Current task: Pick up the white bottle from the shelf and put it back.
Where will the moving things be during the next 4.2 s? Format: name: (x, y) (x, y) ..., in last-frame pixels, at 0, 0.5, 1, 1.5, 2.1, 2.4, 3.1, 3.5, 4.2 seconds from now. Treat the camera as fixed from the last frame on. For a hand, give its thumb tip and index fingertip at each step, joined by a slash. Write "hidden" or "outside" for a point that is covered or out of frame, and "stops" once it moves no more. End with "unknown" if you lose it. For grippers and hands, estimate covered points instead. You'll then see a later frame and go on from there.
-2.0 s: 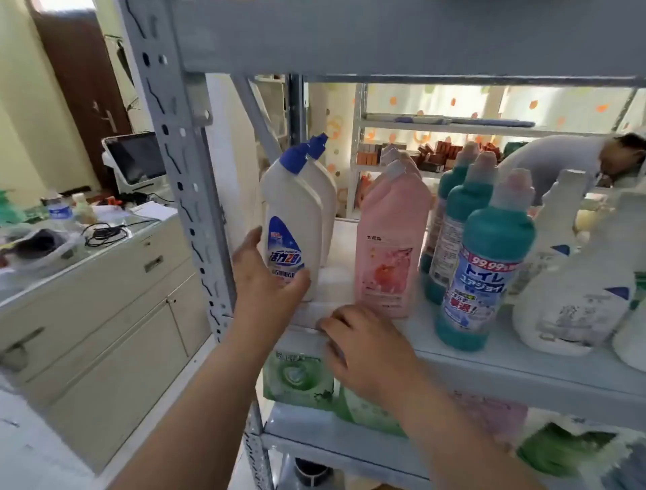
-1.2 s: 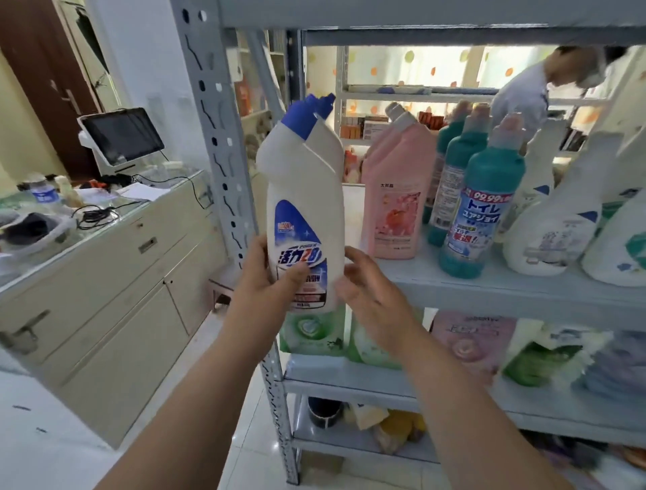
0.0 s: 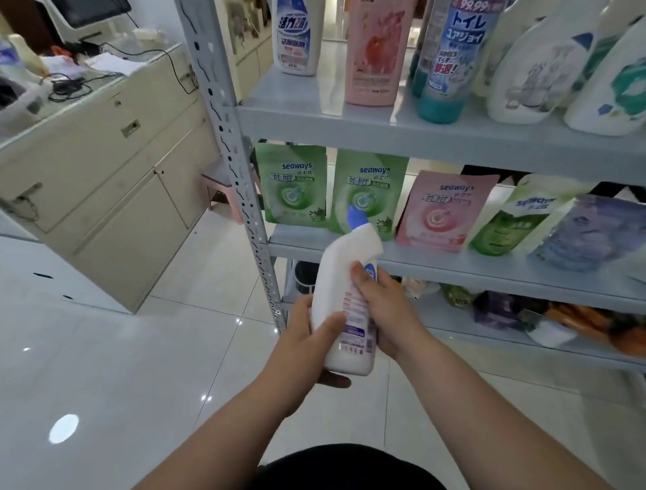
white bottle with blue cap: (346, 298) (383, 317) (361, 288) (301, 301) (244, 303) (231, 314) (218, 197) (315, 18) (354, 23)
white bottle with blue cap: (298, 32) (298, 32) (298, 32) (298, 32) (298, 32) (298, 32) (298, 32) (298, 32) (300, 5)
left hand: (343, 311)/(334, 303) (372, 314)/(393, 323) (372, 344)/(354, 300) (281, 301)/(317, 304) (243, 351)/(226, 303) (233, 370)/(216, 313) (176, 199)/(203, 188) (264, 17)/(292, 28) (320, 36)/(298, 21)
right hand: (345, 259)/(343, 273) (399, 265)/(364, 289) (366, 308)/(370, 243) (319, 279)/(318, 244) (266, 258)/(261, 262) (240, 230)/(252, 269) (209, 212)/(229, 187) (310, 37)/outside (349, 38)/(370, 10)

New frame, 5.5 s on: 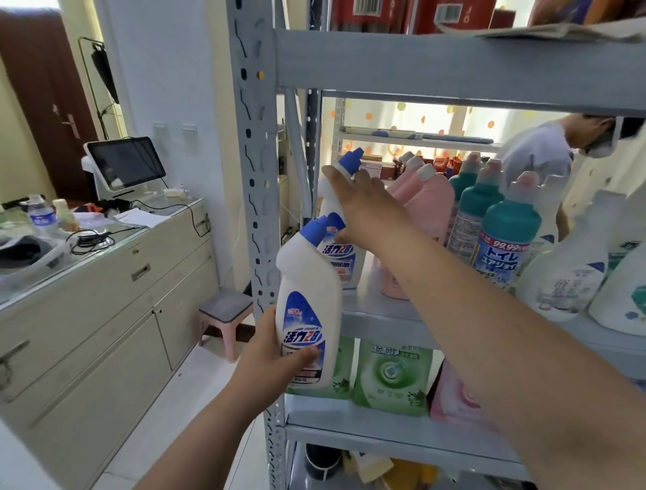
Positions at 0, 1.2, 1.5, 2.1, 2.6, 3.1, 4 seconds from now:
white bottle with blue cap: (341, 230) (335, 209) stops
white bottle with blue cap: (309, 308) (306, 320) (323, 381) outside outside outside outside
left hand: (316, 351)/(297, 318) (300, 346)/(298, 322) (304, 405)/(311, 369) outside outside outside outside
right hand: (337, 238)/(329, 169) (331, 268)/(322, 265) (340, 381)/(336, 365) outside outside outside outside

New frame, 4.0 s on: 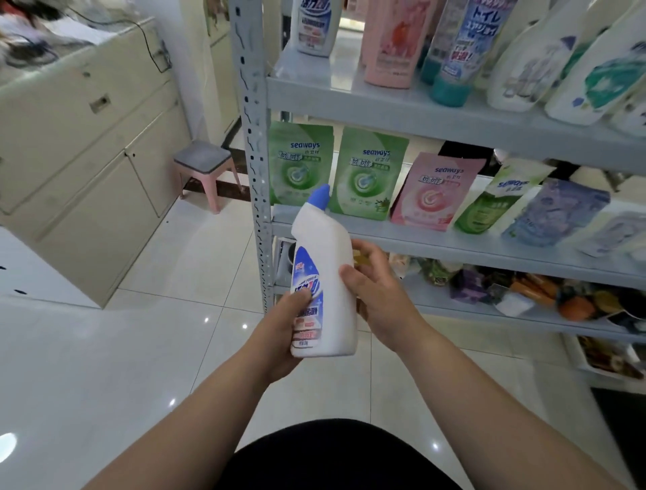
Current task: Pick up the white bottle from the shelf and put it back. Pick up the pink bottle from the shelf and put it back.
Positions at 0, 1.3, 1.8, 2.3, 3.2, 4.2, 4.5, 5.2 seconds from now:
white bottle with blue cap: (322, 278) (333, 96) outside outside outside stops
pink bottle with white cap: (396, 40) (396, 40) (396, 40) (396, 40) (396, 40) (396, 11) (407, 15) (367, 204)
left hand: (319, 301)/(326, 294) (308, 119)/(312, 108) (329, 121)/(323, 77) (320, 146)/(316, 100) (325, 132)/(322, 83) (396, 57)/(378, 39) (412, 58)/(391, 47) (355, 207)/(364, 232)
right hand: (337, 268)/(341, 244) (319, 123)/(348, 89) outside outside (340, 67)/(334, 49) (415, 142)/(419, 112) (416, 131)/(418, 107) (381, 169)/(360, 180)

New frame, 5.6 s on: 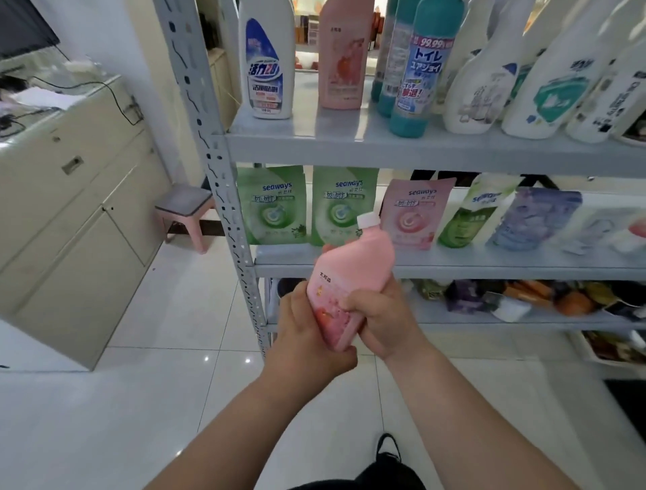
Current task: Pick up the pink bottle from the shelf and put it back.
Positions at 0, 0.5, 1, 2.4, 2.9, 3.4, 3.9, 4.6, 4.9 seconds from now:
pink bottle with white cap: (348, 283) (365, 291) (404, 288) (328, 292) (268, 313) (317, 251) (382, 125) (418, 48) (409, 61)
pink bottle with white cap: (344, 53) (344, 53) (344, 53) (344, 53) (344, 53) (344, 53) (344, 53) (339, 40) (333, 65)
left hand: (355, 356)/(319, 286) (343, 306)/(354, 298) (380, 284)/(397, 313) (332, 324)/(316, 304) (284, 344)/(285, 317) (309, 286)/(302, 241) (335, 157)/(345, 146) (373, 56)/(337, 63) (352, 92)/(326, 76)
right hand: (340, 305)/(330, 256) (370, 250)/(368, 249) (402, 233)/(372, 255) (351, 205)/(344, 223) (295, 195)/(303, 226) (322, 214)/(321, 208) (372, 110)/(379, 113) (403, 56)/(411, 52) (395, 73)/(407, 65)

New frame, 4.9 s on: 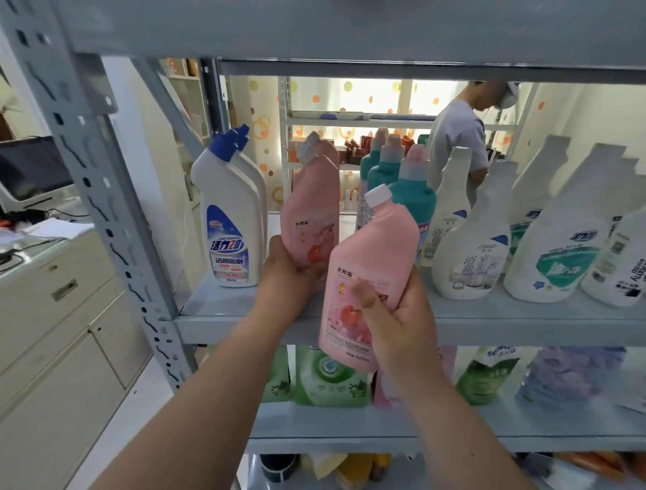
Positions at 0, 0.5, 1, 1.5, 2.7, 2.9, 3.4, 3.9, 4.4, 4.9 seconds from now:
pink bottle with white cap: (367, 281) (335, 247) (292, 214) (274, 208) (275, 214) stops
pink bottle with white cap: (311, 215) (249, 244) (233, 243) (232, 242) outside outside outside outside outside outside
left hand: (323, 259)/(295, 243) (259, 288)/(232, 263) (242, 289)/(225, 256) (239, 292)/(223, 259) outside outside outside outside outside outside
right hand: (355, 281)/(372, 262) (320, 239)/(343, 229) (277, 239)/(305, 195) (270, 256)/(287, 237) outside outside outside/(350, 472) outside outside/(385, 476) outside/(353, 433)

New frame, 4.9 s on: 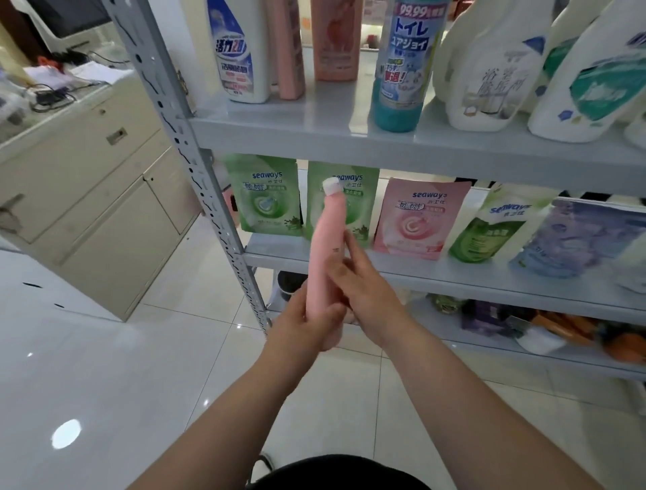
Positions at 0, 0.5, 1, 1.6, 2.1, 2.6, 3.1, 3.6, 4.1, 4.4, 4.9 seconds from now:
pink bottle with white cap: (326, 265) (275, 257) (233, 253) (198, 195) (254, 172) (354, 77) (359, 62) (336, 71) (309, 46) (317, 15) (312, 11)
pink bottle with white cap: (336, 38) (336, 38) (336, 38) (336, 38) (336, 38) (336, 38) (347, 4) (345, 35) (254, 36) (236, 38) (241, 42)
left hand: (343, 304)/(332, 277) (276, 288)/(283, 269) (230, 305)/(225, 276) (211, 253)/(198, 234) (242, 228)/(227, 186) (340, 18)/outside outside (353, 12)/outside (267, 13)/outside (234, 23)/outside (232, 46)/(228, 31)
right hand: (323, 253)/(334, 228) (273, 244)/(270, 238) (252, 154)/(270, 196) (141, 221)/(211, 159) (250, 145)/(265, 139) (351, 39)/(369, 38) (356, 36)/(364, 31) (334, 51)/(343, 39) (307, 17)/outside outside (313, 16)/outside

